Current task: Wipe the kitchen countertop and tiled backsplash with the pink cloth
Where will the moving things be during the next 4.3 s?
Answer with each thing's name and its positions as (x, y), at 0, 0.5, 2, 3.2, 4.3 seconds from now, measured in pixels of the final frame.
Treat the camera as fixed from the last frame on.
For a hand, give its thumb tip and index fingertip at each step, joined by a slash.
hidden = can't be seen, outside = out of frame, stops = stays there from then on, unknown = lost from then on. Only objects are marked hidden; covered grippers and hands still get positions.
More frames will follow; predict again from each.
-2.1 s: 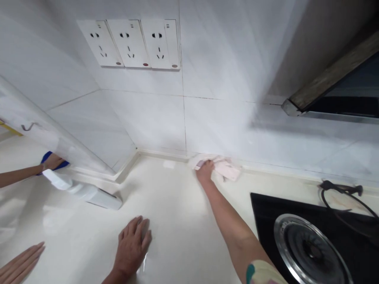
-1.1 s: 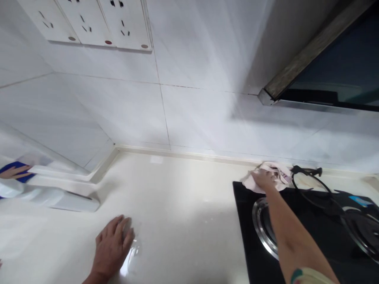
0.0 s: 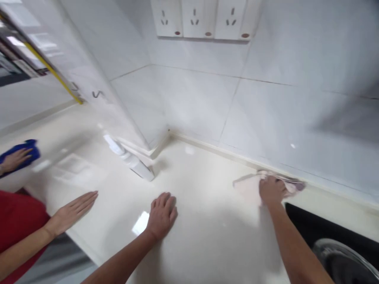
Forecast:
pink cloth: (265, 186) (176, 155) (251, 253) (330, 207) (295, 202)
right hand: (263, 180)/(268, 179) (169, 153)/(169, 149) (269, 231)/(263, 231) (359, 192)/(349, 185) (306, 199)/(307, 195)

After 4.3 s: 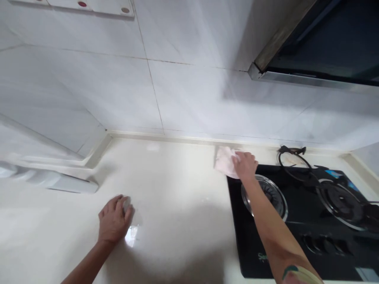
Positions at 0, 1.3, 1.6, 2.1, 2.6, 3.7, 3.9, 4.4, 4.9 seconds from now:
pink cloth: (229, 162) (194, 153) (148, 191) (197, 175) (173, 214) (125, 177) (128, 161) (213, 180) (131, 161)
left hand: (129, 206)/(127, 199) (129, 208)/(127, 201) (128, 210)/(126, 201) (128, 209)/(127, 201) (172, 216)/(176, 201) (131, 167)/(118, 159) (132, 149)/(116, 147) (226, 186)/(225, 168) (133, 155)/(124, 149)
right hand: (233, 157)/(234, 154) (185, 152)/(196, 145) (137, 211)/(136, 197) (188, 190)/(193, 178) (217, 210)/(218, 197) unknown

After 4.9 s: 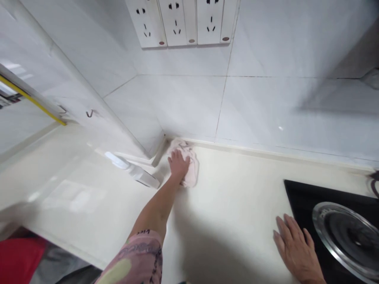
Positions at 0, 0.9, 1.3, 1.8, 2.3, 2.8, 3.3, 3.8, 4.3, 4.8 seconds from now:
pink cloth: (185, 162) (185, 196) (171, 228) (164, 238) (243, 271) (219, 263) (303, 279) outside (313, 277) (287, 194)
left hand: (188, 157)/(180, 150) (187, 191)/(186, 180) (170, 231)/(171, 214) (174, 238)/(167, 218) outside/(246, 264) (231, 266)/(215, 242) (321, 281)/(308, 252) outside/(316, 278) (240, 231)/(229, 211) (238, 230)/(228, 210)
right hand: (277, 235)/(279, 217) (280, 237)/(280, 220) (280, 239)/(281, 220) (280, 237)/(282, 220) (281, 235)/(282, 220) outside outside outside outside (274, 196)/(284, 188)

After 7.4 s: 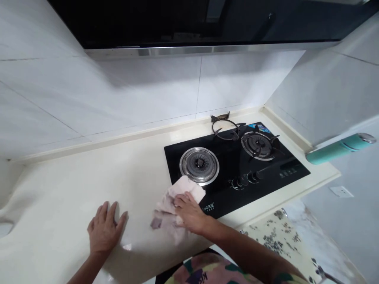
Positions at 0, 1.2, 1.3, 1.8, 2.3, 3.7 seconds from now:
pink cloth: (178, 205) (191, 209) (206, 205) (288, 189) (205, 227) (194, 214)
right hand: (174, 225)/(174, 212) (188, 232)/(186, 212) (206, 223)/(204, 206) (282, 192)/(287, 183) (198, 240)/(204, 223) (194, 200)/(194, 195)

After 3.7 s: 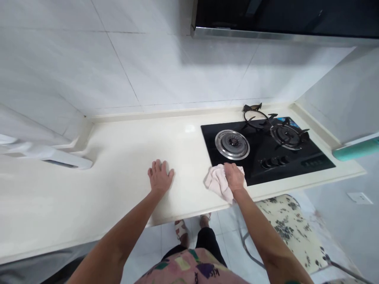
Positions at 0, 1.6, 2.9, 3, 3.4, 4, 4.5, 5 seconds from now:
pink cloth: (224, 181) (227, 185) (184, 198) (192, 193) (243, 164) (233, 167) (253, 138) (220, 125)

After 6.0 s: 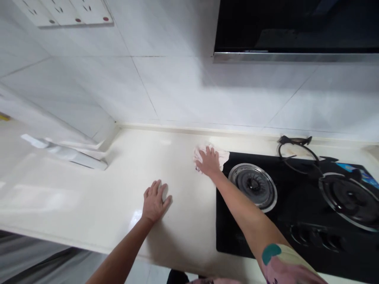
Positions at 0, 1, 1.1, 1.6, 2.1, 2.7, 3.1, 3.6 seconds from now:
pink cloth: (211, 159) (180, 222) (175, 226) (198, 248) (118, 238) (100, 242) (159, 259) (70, 235)
left hand: (169, 196)/(166, 185) (169, 208)/(169, 194) (170, 220)/(171, 203) (212, 276)/(213, 250) (122, 265)/(129, 231) (106, 260)/(115, 230) (159, 274)/(171, 257) (72, 254)/(87, 223)
right hand: (197, 161)/(201, 151) (174, 226)/(181, 211) (188, 227)/(190, 213) (228, 237)/(236, 224) (229, 241)/(237, 225) (229, 243)/(236, 226) (232, 241)/(240, 225) (233, 240)/(238, 225)

